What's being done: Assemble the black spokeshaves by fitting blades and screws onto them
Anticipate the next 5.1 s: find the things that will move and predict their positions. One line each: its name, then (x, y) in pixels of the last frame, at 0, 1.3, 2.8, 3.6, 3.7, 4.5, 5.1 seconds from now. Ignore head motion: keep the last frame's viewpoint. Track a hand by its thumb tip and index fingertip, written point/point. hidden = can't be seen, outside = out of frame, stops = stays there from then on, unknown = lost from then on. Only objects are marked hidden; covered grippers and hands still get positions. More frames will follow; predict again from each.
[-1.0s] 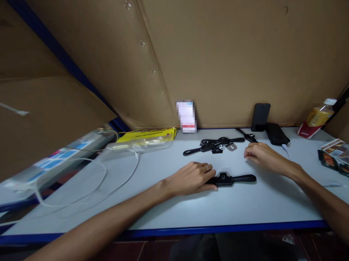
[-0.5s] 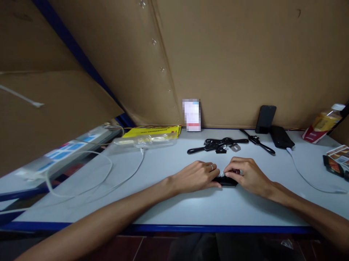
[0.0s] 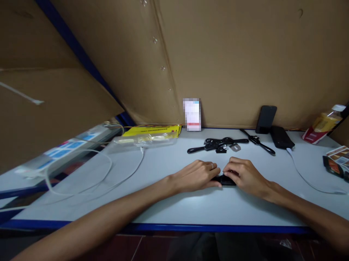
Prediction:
right hand: (225, 172)/(225, 179) (230, 168)/(228, 172) (227, 176)/(226, 182) (226, 175)/(231, 179) (226, 176)/(230, 181) (228, 175)/(229, 176) (230, 174)/(230, 178)

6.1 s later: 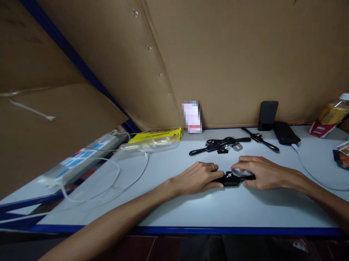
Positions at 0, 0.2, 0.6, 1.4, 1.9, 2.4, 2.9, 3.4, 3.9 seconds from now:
right hand: (245, 181)/(233, 174) (246, 181)/(232, 176) (243, 181)/(232, 177) (240, 183)/(228, 180) (240, 183)/(225, 174) (242, 182)/(232, 175) (243, 178)/(236, 178) (244, 179)/(227, 172) (245, 178)/(232, 180)

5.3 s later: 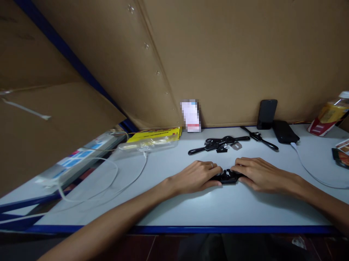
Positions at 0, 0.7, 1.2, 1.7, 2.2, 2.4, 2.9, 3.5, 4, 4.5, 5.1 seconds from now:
right hand: (242, 177)/(234, 176) (242, 177)/(235, 175) (243, 177)/(236, 176) (242, 177)/(237, 176) (242, 177)/(236, 175) (242, 177)/(236, 175) (243, 177)/(234, 174) (243, 176)/(224, 171) (242, 177)/(228, 172) (243, 175)/(230, 173) (244, 174)/(231, 175)

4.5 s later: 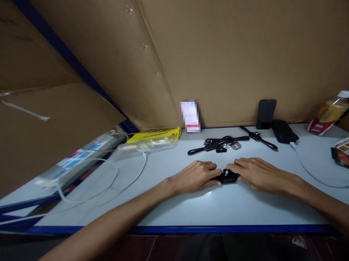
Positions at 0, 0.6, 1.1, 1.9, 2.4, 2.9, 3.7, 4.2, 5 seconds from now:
black spokeshave: (227, 178) (228, 178) (228, 178) (262, 164) (267, 152) stops
black spokeshave: (210, 146) (210, 146) (210, 146) (211, 146) (213, 149) (226, 170) (227, 167) stops
slotted steel blade: (236, 146) (236, 146) (236, 146) (236, 146) (236, 146) (236, 146) (239, 148) (250, 155) (255, 158)
small black cap plate: (221, 150) (221, 150) (221, 150) (221, 150) (223, 153) (242, 174) stops
small silver thumb screw: hidden hidden hidden hidden (229, 150) (255, 182) (260, 186) stops
left hand: (221, 183)/(215, 179) (222, 183)/(215, 180) (222, 183)/(215, 180) (206, 153)/(208, 146) (201, 154)/(207, 153) (214, 170)/(220, 170) stops
right hand: (243, 175)/(229, 173) (243, 173)/(230, 175) (243, 173)/(230, 176) (276, 161)/(271, 168) (265, 155)/(268, 158) unknown

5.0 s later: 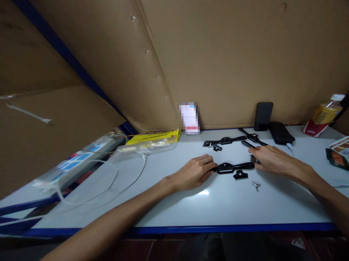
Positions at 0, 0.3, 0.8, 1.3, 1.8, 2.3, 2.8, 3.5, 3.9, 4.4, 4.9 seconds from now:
black spokeshave: (225, 168) (225, 168) (225, 168) (230, 176) stops
slotted steel blade: (253, 159) (254, 156) (244, 158) (231, 161) (230, 172) stops
small black cap plate: (240, 175) (240, 175) (240, 175) (240, 175) (240, 175) (240, 175) (240, 175) (239, 188) (243, 184) (233, 177) (231, 174)
left hand: (213, 171)/(218, 169) (212, 171)/(218, 169) (213, 171)/(218, 169) (217, 178)/(224, 174) (216, 176)/(222, 173) stops
right hand: (258, 161)/(252, 158) (258, 154)/(258, 162) unknown

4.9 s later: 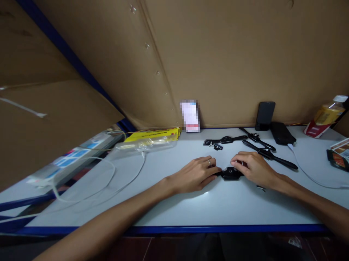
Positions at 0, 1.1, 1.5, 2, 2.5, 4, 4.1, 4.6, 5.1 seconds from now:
small silver thumb screw: (261, 188) (249, 180) (239, 163) (230, 170) (228, 170) hidden hidden (227, 171) (226, 170)
right hand: (234, 162)/(232, 168) (252, 184)/(250, 186) (237, 167)/(236, 167) (232, 168)/(231, 173) (230, 169)/(228, 173) (232, 167)/(232, 170) (231, 168)/(231, 171) (228, 169)/(228, 173) (228, 170)/(232, 178)

